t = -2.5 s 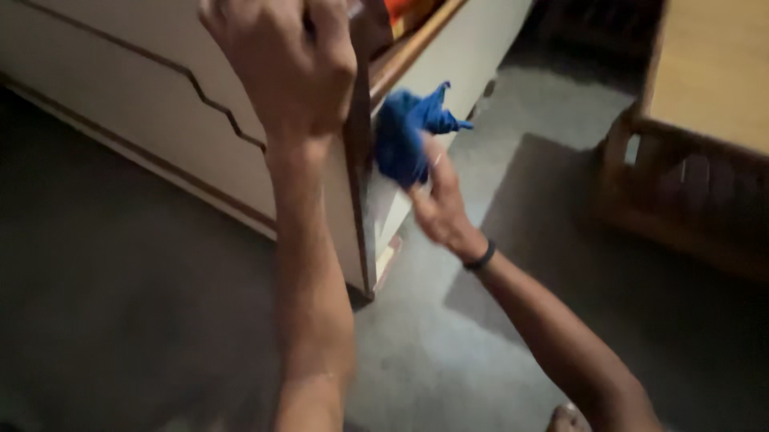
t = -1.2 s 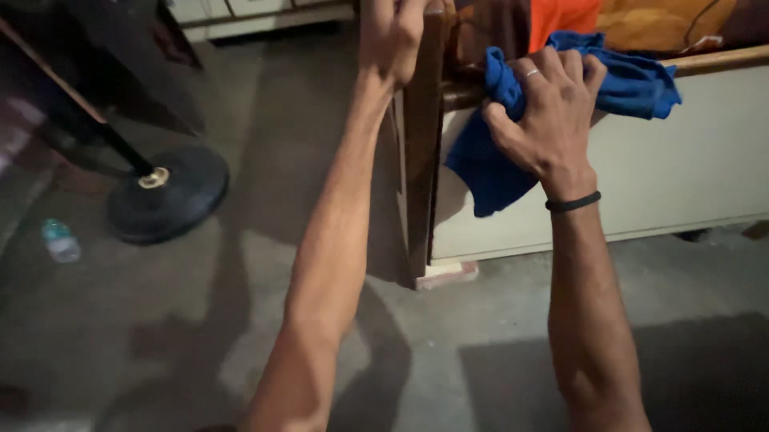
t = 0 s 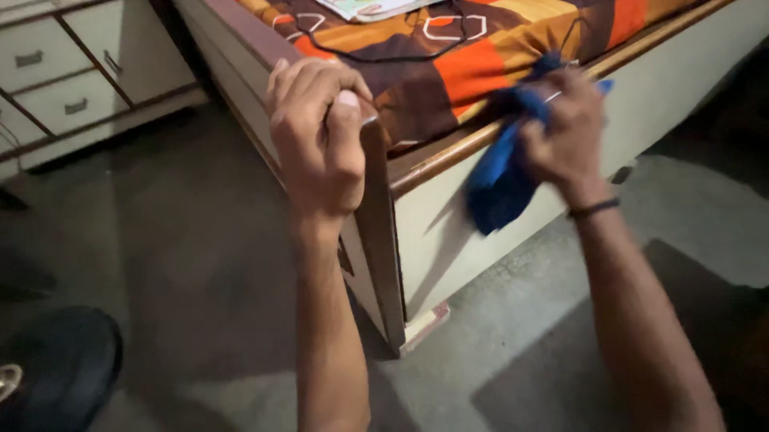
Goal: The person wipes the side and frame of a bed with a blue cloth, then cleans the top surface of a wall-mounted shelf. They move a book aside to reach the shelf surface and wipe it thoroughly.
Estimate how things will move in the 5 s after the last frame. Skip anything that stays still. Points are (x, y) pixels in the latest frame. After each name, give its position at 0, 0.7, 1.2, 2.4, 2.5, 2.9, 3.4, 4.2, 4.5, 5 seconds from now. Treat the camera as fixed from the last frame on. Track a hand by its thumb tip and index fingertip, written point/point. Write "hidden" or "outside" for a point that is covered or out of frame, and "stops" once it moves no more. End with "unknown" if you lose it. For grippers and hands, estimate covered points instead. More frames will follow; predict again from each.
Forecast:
blue cloth: (511, 156) (446, 222) (552, 162) (574, 130) (564, 131) (442, 272) (547, 208) (527, 244) (509, 258) (430, 324)
left hand: (348, 99)/(359, 102) (362, 94)/(371, 98) (370, 101)/(385, 98) (350, 91)/(369, 92) (352, 93)/(371, 93) (360, 91)/(378, 88) (369, 104)/(384, 101) (345, 114)/(365, 100) (348, 133)/(350, 129) (362, 112)/(377, 115)
right hand: (530, 123)/(526, 90) (425, 255)/(419, 224) (587, 124)/(593, 129) (582, 126)/(600, 107) (557, 127)/(587, 111) (452, 302)/(436, 287) (543, 200)/(565, 191) (520, 255)/(532, 232) (512, 247)/(511, 241) (431, 311)/(427, 313)

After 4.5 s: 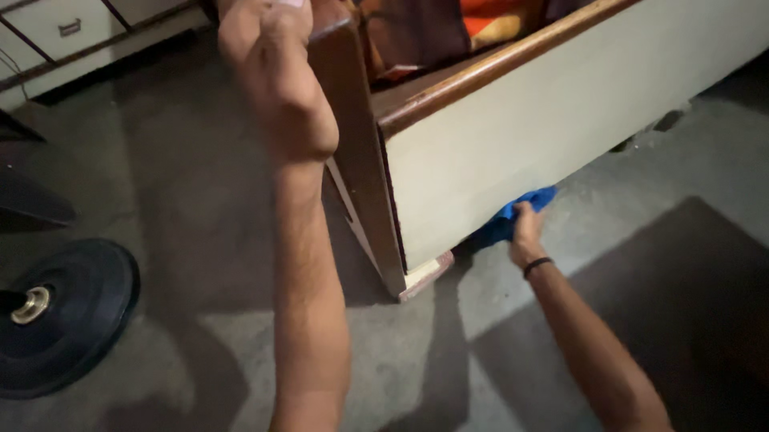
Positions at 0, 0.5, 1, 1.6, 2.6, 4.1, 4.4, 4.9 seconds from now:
blue cloth: (511, 216) (418, 275) (529, 210) (462, 182) (544, 28) (501, 86) (513, 61) (515, 57)
left hand: (279, 37)/(296, 39) (287, 7)/(318, 18) (288, 17)/(332, 8) (436, 59)/(434, 44) (438, 81)/(425, 84) (431, 58)/(418, 71) (433, 47)/(411, 43) (423, 49)/(399, 73)
right hand: (515, 205)/(517, 198) (420, 263)/(417, 265) (526, 206)/(534, 202) (444, 218)/(457, 176) (531, 34)/outside (509, 2)/outside (511, 13)/outside (487, 33)/outside

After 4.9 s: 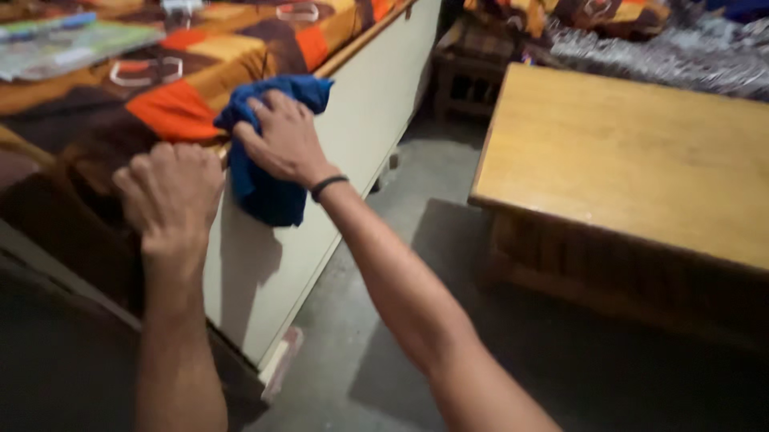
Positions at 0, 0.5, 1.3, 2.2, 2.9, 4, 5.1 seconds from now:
blue cloth: (267, 138) (264, 151) (250, 138) (247, 205) (335, 154) (318, 241) (334, 284)
left hand: (194, 152)/(184, 174) (183, 156)/(170, 184) (171, 156)/(166, 182) (170, 160)/(166, 181) (164, 157)/(159, 180) (167, 154)/(160, 175) (184, 148)/(176, 172)
right hand: (237, 130)/(246, 103) (237, 141)/(243, 116) (226, 143)/(235, 114) (219, 240)/(222, 203) (347, 137)/(345, 139) (295, 235)/(317, 225) (336, 241)/(342, 240)

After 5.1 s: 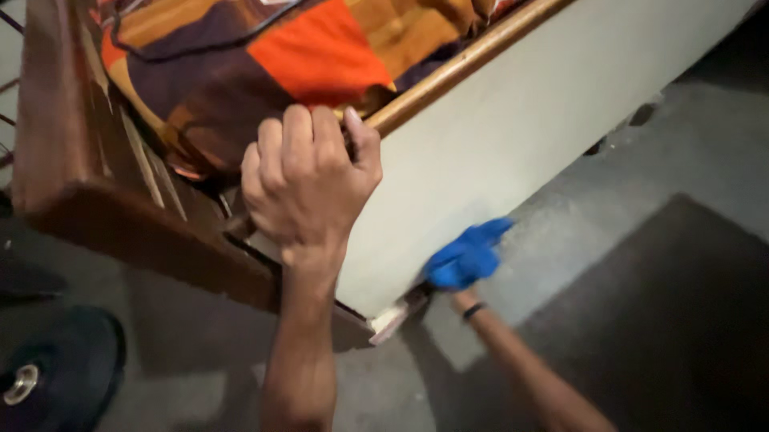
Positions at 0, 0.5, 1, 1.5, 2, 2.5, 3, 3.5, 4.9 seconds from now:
blue cloth: (466, 257) (420, 300) (560, 180) (432, 279) (414, 293) (524, 18) (520, 3) (512, 4) (470, 42)
left hand: (342, 113)/(326, 145) (336, 113)/(321, 139) (336, 108)/(334, 141) (350, 101)/(344, 131) (342, 101)/(330, 135) (333, 104)/(315, 139) (321, 102)/(304, 133) (463, 72)/(427, 62) (414, 201)/(412, 198)
right hand: (486, 211)/(493, 211) (467, 243)/(471, 240) (544, 180)/(560, 164) (405, 304)/(422, 279) (431, 264)/(449, 252) (486, 65)/(512, 9) outside outside (464, 113)/(475, 85)

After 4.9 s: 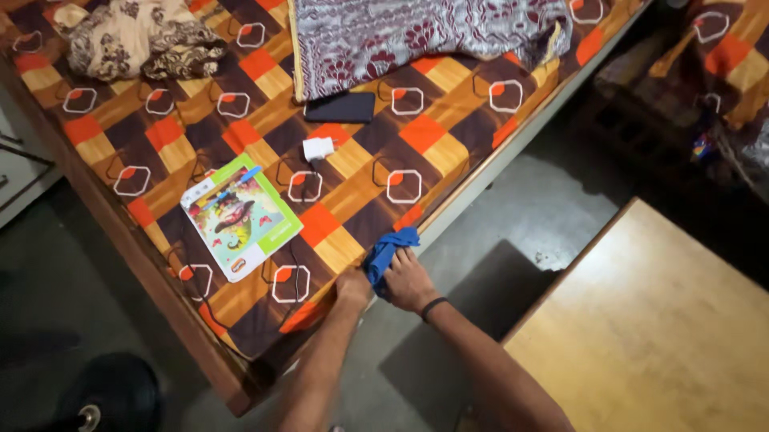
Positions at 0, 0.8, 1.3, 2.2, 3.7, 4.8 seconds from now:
blue cloth: (388, 254) (430, 226) (455, 184) (454, 212) (397, 259) (468, 213)
left hand: (364, 283)/(363, 275) (364, 289)/(364, 291) (353, 297)/(353, 299) (490, 165)/(504, 142) (494, 167)/(495, 145) (492, 157)/(488, 143)
right hand: (383, 293)/(389, 275) (443, 238)/(436, 221) (435, 215)/(438, 203) (445, 221)/(454, 215) (398, 270)/(396, 266) (466, 219)/(457, 215)

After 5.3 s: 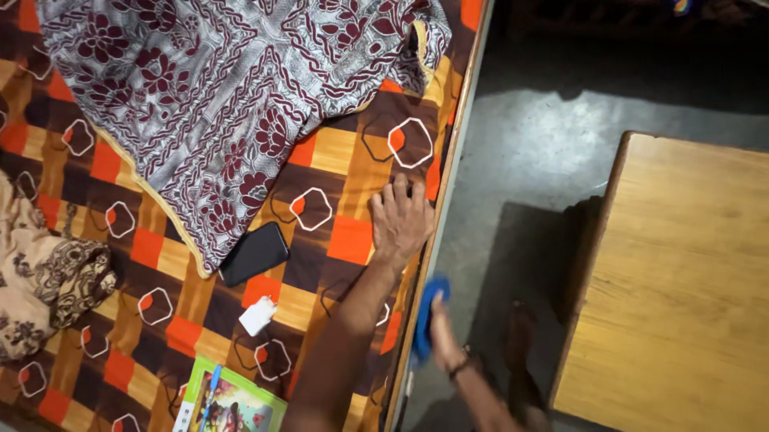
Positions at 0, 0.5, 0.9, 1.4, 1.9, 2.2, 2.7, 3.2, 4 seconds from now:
blue cloth: (428, 314) (448, 171) (458, 159) (430, 300) (476, 31) (465, 44) (460, 76) (466, 71) (463, 55)
left hand: (426, 201)/(416, 183) (425, 202)/(416, 186) (432, 191)/(421, 178) (441, 182)/(432, 173) (421, 206)/(411, 191) (415, 211)/(406, 194) (462, 126)/(460, 113) outside outside
right hand: (441, 293)/(414, 294) (452, 166)/(430, 171) (462, 143)/(436, 149) (446, 226)/(428, 239) (466, 57)/(460, 60) (448, 65)/(461, 35) (442, 122)/(448, 93) (452, 93)/(454, 64) (441, 75)/(451, 58)

